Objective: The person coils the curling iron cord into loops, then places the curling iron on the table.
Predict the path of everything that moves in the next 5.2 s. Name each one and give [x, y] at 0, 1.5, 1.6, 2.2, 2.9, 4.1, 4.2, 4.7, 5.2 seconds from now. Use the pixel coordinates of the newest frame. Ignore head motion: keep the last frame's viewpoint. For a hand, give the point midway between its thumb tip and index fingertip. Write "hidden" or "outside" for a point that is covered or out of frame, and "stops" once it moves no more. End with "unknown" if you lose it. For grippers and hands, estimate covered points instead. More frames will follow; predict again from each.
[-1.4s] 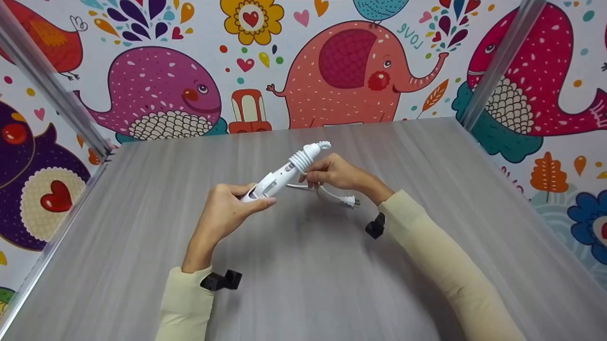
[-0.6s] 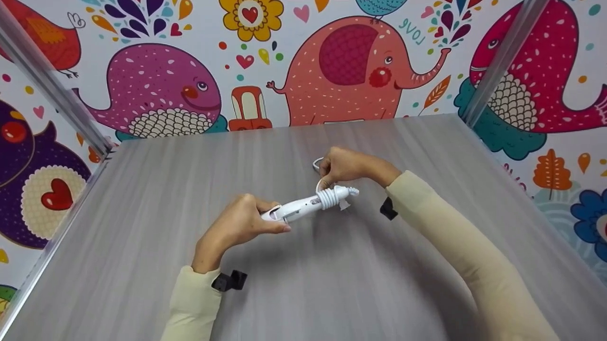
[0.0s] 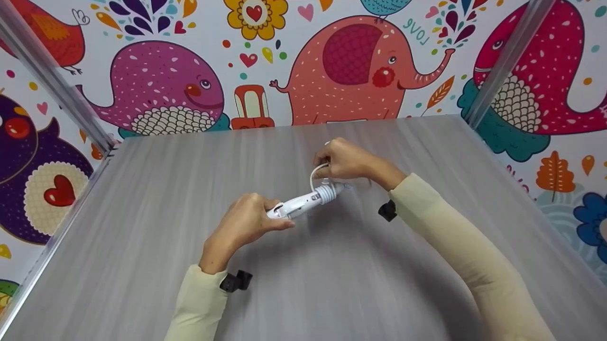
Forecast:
white curling iron with cord: [302, 204] [273, 174] [274, 173] [289, 177] [299, 194] [304, 209] [304, 208] [299, 206] [292, 204]
left hand: [289, 225] [268, 195] [269, 194] [279, 199] [284, 215] [288, 227] [288, 227] [282, 227] [277, 226]
right hand: [314, 180] [299, 185] [299, 186] [302, 181] [315, 190] [324, 194] [326, 193] [325, 184] [317, 176]

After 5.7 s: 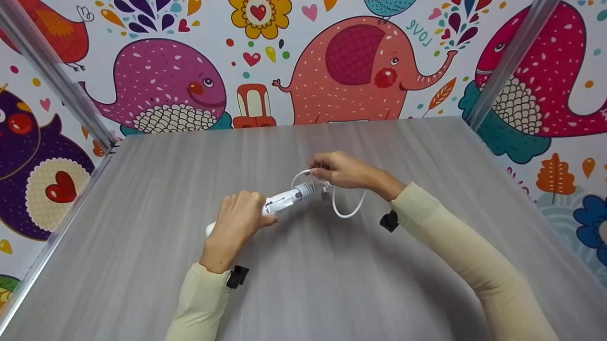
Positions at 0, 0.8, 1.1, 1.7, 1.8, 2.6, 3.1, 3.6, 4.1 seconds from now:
white curling iron with cord: [282, 201] [283, 176] [286, 174] [291, 173] [293, 174] [297, 182] [303, 188] [311, 209] [312, 216]
left hand: [270, 221] [271, 196] [275, 190] [281, 190] [283, 191] [285, 199] [292, 208] [298, 224] [299, 230]
right hand: [310, 179] [318, 187] [318, 191] [316, 189] [315, 192] [319, 186] [333, 184] [328, 195] [326, 195]

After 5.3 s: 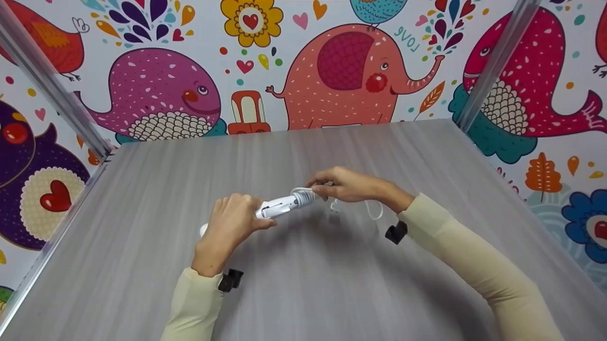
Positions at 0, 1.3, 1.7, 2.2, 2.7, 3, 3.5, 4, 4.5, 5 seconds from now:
white curling iron with cord: [278, 206] [277, 178] [283, 179] [288, 179] [284, 174] [281, 175] [286, 179] [298, 203] [303, 220] [300, 224]
left hand: [270, 224] [270, 195] [274, 195] [277, 196] [275, 193] [273, 193] [276, 197] [283, 220] [288, 235] [286, 245]
right hand: [307, 195] [307, 204] [307, 210] [304, 193] [313, 181] [313, 186] [311, 193] [326, 198] [322, 199] [315, 197]

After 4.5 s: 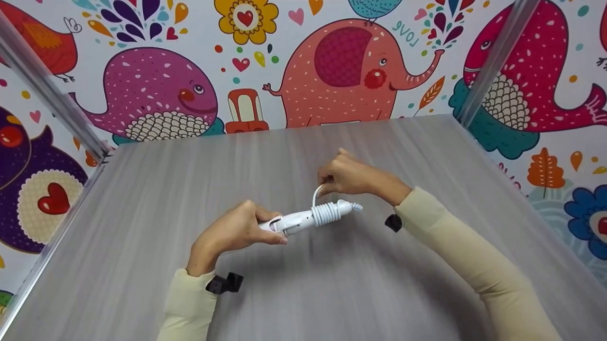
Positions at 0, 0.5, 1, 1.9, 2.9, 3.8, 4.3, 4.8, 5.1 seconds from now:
white curling iron with cord: [301, 221] [298, 224] [285, 211] [277, 212] [271, 193] [280, 185] [278, 181] [273, 178] [280, 184]
left hand: [285, 236] [284, 246] [278, 235] [269, 233] [262, 215] [274, 201] [272, 196] [268, 193] [272, 200]
right hand: [320, 199] [313, 196] [309, 191] [301, 197] [311, 202] [307, 221] [309, 209] [303, 201] [301, 208]

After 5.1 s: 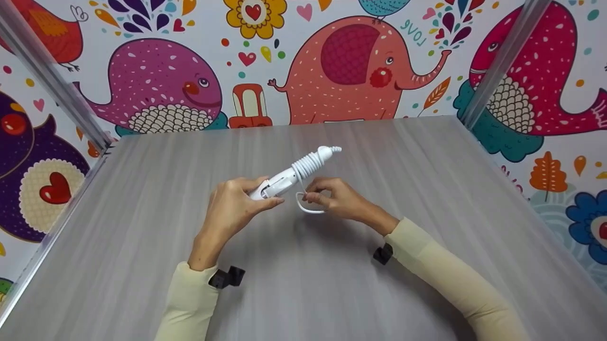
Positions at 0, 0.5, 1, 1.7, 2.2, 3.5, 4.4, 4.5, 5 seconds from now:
white curling iron with cord: [285, 180] [288, 185] [291, 187] [298, 200] [306, 217] [293, 208] [285, 193] [285, 191] [283, 185]
left hand: [276, 195] [279, 199] [281, 202] [287, 215] [292, 230] [287, 227] [281, 208] [280, 206] [278, 201]
right hand: [304, 204] [314, 192] [315, 197] [320, 199] [322, 204] [310, 194] [303, 186] stops

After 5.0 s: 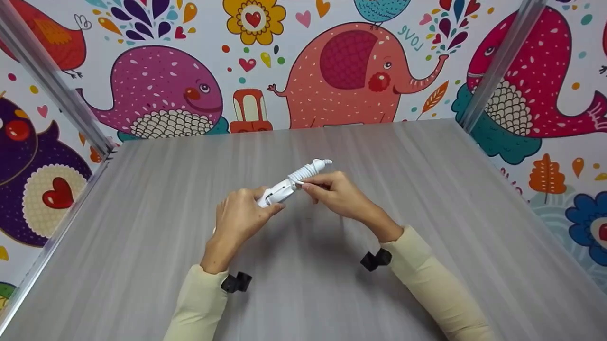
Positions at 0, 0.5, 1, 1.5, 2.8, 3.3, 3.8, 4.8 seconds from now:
white curling iron with cord: [283, 189] [282, 186] [282, 185] [284, 185] [304, 212] [309, 236] [308, 235] [290, 204]
left hand: [278, 204] [279, 201] [276, 200] [278, 199] [293, 225] [296, 247] [297, 250] [283, 218]

